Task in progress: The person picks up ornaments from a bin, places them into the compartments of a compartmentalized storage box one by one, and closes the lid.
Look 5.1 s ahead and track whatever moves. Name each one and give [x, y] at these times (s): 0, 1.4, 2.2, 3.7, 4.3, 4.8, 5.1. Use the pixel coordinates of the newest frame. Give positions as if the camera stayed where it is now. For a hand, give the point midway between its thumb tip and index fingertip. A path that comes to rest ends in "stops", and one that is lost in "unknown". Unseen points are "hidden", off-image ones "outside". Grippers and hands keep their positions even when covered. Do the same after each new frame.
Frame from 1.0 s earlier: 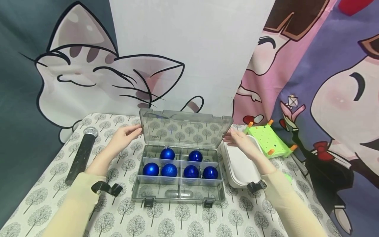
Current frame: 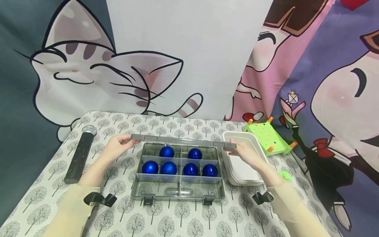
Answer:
left hand: [136, 140] [136, 164] [139, 160] [146, 199] stops
right hand: [227, 142] [218, 163] [204, 160] [151, 189] [150, 200] [151, 198] [152, 196]

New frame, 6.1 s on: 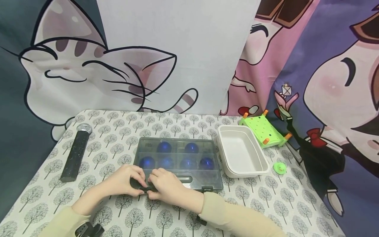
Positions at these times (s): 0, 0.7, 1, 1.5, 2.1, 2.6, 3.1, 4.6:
left hand: [144, 192] [155, 186] [172, 178] [195, 185] [199, 192] [199, 193] [199, 192] [203, 191]
right hand: [148, 189] [163, 183] [184, 177] [205, 181] [207, 184] [205, 187] stops

